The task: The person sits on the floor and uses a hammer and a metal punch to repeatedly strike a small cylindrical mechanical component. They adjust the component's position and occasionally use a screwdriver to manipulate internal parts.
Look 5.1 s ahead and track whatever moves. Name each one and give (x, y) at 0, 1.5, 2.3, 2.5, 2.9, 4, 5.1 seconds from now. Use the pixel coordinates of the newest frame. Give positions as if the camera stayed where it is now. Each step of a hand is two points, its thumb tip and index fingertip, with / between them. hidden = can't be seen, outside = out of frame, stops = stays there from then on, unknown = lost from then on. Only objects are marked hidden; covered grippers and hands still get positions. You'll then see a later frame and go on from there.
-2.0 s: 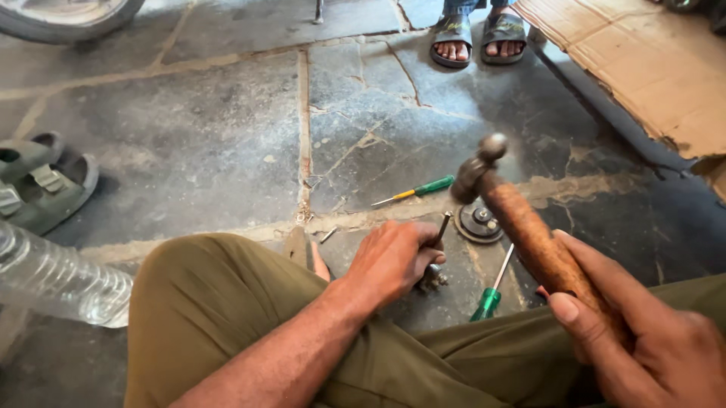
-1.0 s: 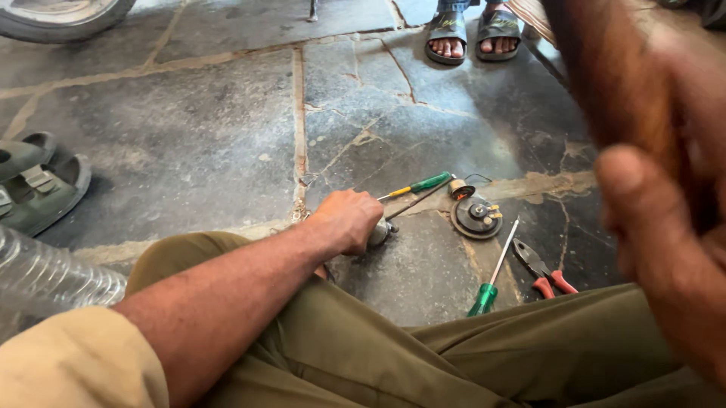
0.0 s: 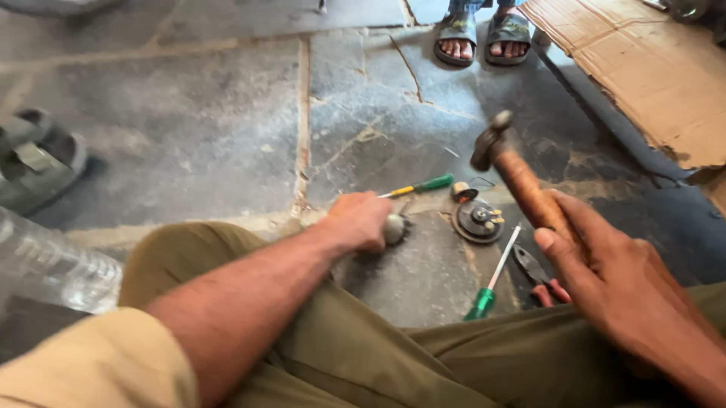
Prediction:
ball-peen hammer with wooden handle: (529, 193) (534, 107) (498, 189) (533, 162) (546, 193) (468, 191) (497, 197)
thin metal punch: (408, 204) (437, 180) (451, 200) (465, 191) (457, 204) (405, 184) (419, 195)
small cylindrical metal component: (391, 229) (386, 182) (407, 198) (406, 229) (406, 240) (403, 227) (416, 226)
left hand: (374, 243)/(378, 229) (423, 202)/(382, 178) (436, 211)/(403, 191) (432, 213)/(413, 211) (429, 239)/(415, 196) (417, 197)/(409, 207) (429, 238)/(417, 207)
right hand: (538, 237)/(551, 197) (538, 183)/(573, 108) (513, 237)/(513, 180) (531, 209)/(558, 158) (540, 210)/(550, 192) (474, 238)/(495, 176) (507, 254)/(525, 202)

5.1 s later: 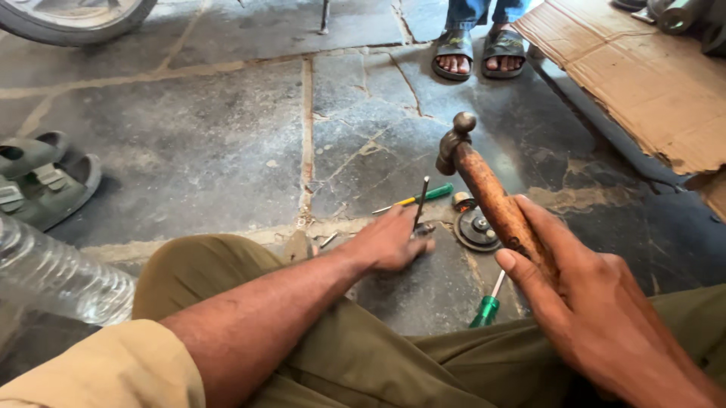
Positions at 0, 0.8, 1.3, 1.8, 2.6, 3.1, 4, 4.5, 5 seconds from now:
ball-peen hammer with wooden handle: (497, 204) (492, 197) (485, 197) (568, 78) (525, 108) (527, 163) (516, 181) stops
thin metal punch: (421, 202) (422, 196) (425, 193) (429, 191) (434, 193) (430, 202) (438, 223) (442, 221) (432, 218)
small cylindrical metal component: (417, 232) (393, 237) (391, 238) (397, 237) (399, 239) (408, 234) (418, 208) (424, 204) (419, 202)
left hand: (430, 244)/(418, 214) (392, 257)/(380, 232) (389, 249)/(381, 236) (394, 254)/(382, 237) (394, 252)/(385, 238) (422, 252)/(402, 215) (431, 238)/(416, 212) (435, 225)/(414, 208) (416, 221)/(396, 199)
right hand: (507, 259)/(524, 209) (497, 234)/(507, 168) (508, 248)/(509, 194) (558, 168)/(597, 81) (534, 202)/(556, 115) (528, 187)/(543, 175) (455, 239)/(441, 253) (456, 238)/(449, 247) (445, 236)/(441, 255)

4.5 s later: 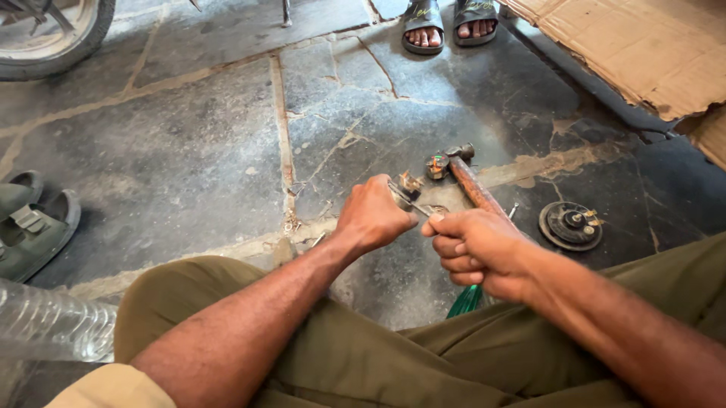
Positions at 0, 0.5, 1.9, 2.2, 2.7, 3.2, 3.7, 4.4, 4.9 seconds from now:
thin metal punch: (420, 209) (410, 207) (422, 213) (423, 218) (421, 200) (467, 209) (445, 209) (439, 202) (433, 185)
small cylindrical metal component: (399, 195) (394, 194) (406, 197) (410, 198) (404, 188) (395, 206) (406, 223) (397, 241) (397, 241)
left hand: (414, 214)/(392, 199) (394, 213)/(372, 193) (424, 224)/(416, 205) (417, 223)/(400, 199) (427, 212)/(415, 203) (404, 229)/(376, 204) (410, 250)/(401, 212) (425, 225)/(417, 191) (429, 192)/(430, 184)
right hand: (435, 224)/(430, 234) (425, 224)/(424, 243) (436, 218)/(454, 243) (434, 224)/(452, 252) (431, 202)/(446, 219) (471, 217)/(481, 207) (457, 221)/(451, 201) (439, 202)/(440, 194) (444, 188)/(454, 163)

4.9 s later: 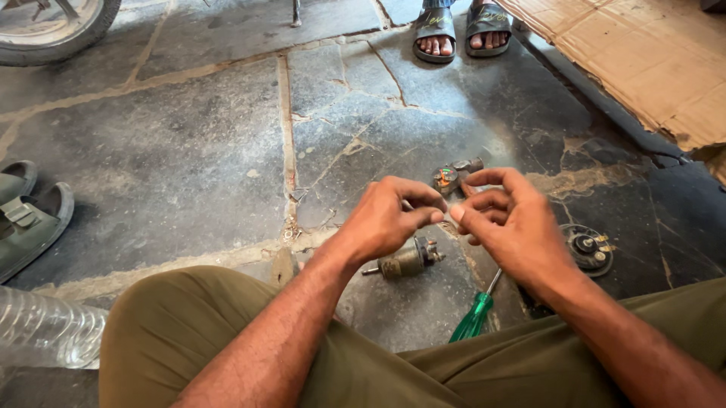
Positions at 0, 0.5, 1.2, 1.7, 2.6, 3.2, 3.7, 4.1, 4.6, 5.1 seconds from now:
ball-peen hammer with wooden handle: (467, 181) (467, 181) (467, 181) (490, 202) (508, 189) (519, 200) (504, 224) (497, 225) (519, 217) (540, 210)
thin metal punch: (446, 207) (414, 186) (419, 196) (421, 197) (421, 195) (415, 196) (410, 198) (411, 201) (414, 202) (396, 199)
small cylindrical metal component: (404, 261) (402, 257) (396, 281) stops
left hand: (441, 215)/(442, 205) (423, 194)/(421, 193) (427, 206)/(422, 211) (423, 212)/(418, 215) (415, 213)/(418, 210) (408, 212)/(411, 210) (419, 209)/(412, 213) (419, 214)/(412, 218) (419, 216)/(412, 219) (404, 211)/(398, 215)
right hand: (457, 212)/(469, 185) (436, 290)/(434, 242) (465, 236)/(470, 211) (502, 230)/(523, 210) (543, 248)/(560, 181) (541, 266)/(553, 221) (531, 283)/(542, 234) (525, 271)/(537, 218) (517, 272)/(523, 228) (560, 275)/(559, 227)

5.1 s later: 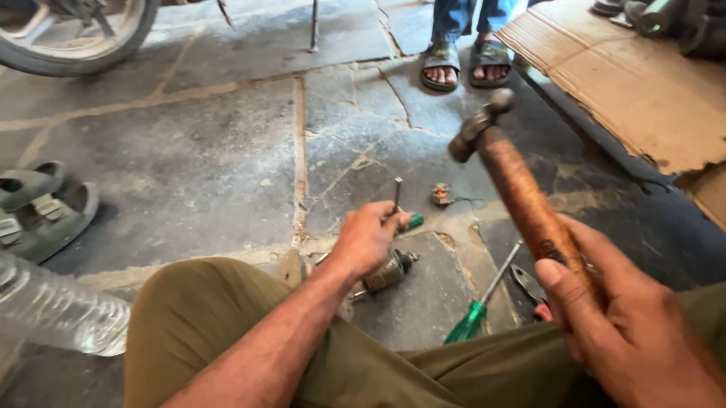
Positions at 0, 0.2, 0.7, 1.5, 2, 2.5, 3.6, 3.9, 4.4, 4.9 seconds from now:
ball-peen hammer with wooden handle: (528, 210) (511, 222) (510, 230) (486, 230) (533, 134) (594, 123) (473, 200) (477, 211) (452, 211) (452, 211)
thin metal punch: (397, 204) (387, 198) (398, 205) (411, 215) (415, 211) (408, 209) (419, 205) (423, 217) (437, 210) (425, 245)
small cylindrical metal component: (385, 273) (385, 273) (385, 273) (385, 273) (385, 273) (385, 273) (396, 263) (399, 270) (421, 272) (420, 268)
left hand: (404, 215)/(399, 219) (402, 208)/(399, 216) (414, 215)/(404, 220) (418, 229)/(409, 228) (419, 231)/(407, 232) (408, 229)/(403, 228) (385, 278)/(400, 241) (394, 292)/(402, 246) (423, 308)/(412, 246) (429, 301)/(410, 247)
right hand: (548, 272)/(548, 229) (535, 289)/(539, 251) (523, 286)/(533, 251) (516, 277)/(523, 231) (514, 272)/(516, 226) (621, 206)/(645, 146) (470, 210)/(491, 184) (482, 236)/(497, 222) (444, 226)/(451, 192) (434, 246)/(435, 241)

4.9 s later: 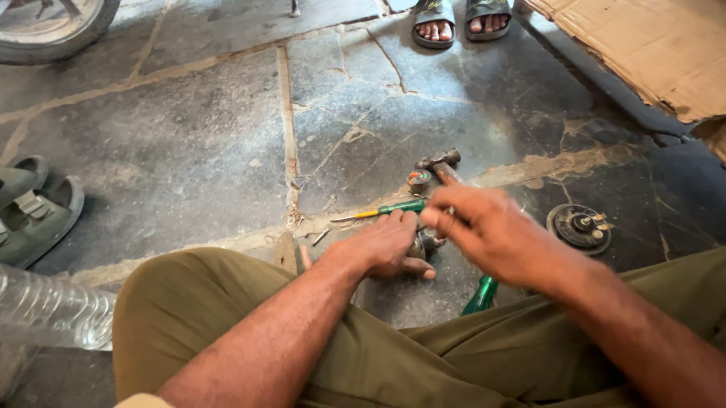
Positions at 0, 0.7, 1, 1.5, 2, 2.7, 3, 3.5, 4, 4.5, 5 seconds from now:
ball-peen hammer with wooden handle: (451, 178) (451, 178) (451, 178) (451, 178) (451, 178) (451, 178) (451, 178) (451, 178) (461, 201) (521, 120) (482, 200)
thin metal punch: (424, 220) (445, 216) (442, 219) (442, 209) (433, 182) (422, 184) (420, 193) (422, 198) stops
left hand: (432, 277)/(411, 223) (424, 279)/(423, 231) (423, 277)/(434, 221) (425, 226)/(422, 227) (421, 217)/(421, 212) (418, 203)/(423, 202) (420, 211)/(422, 203) (417, 213)/(421, 209) (425, 217)/(426, 215) (421, 215)/(425, 213) (419, 216)/(419, 216)
right hand: (434, 220)/(435, 215) (454, 192)/(441, 194) (441, 205)/(435, 204) (430, 200)/(434, 214) (436, 253)/(436, 215) (436, 253)/(433, 235) (438, 249)/(435, 234) (438, 247)/(434, 233) (470, 236)/(482, 196) (545, 169)/(545, 147) (546, 260)/(555, 192)

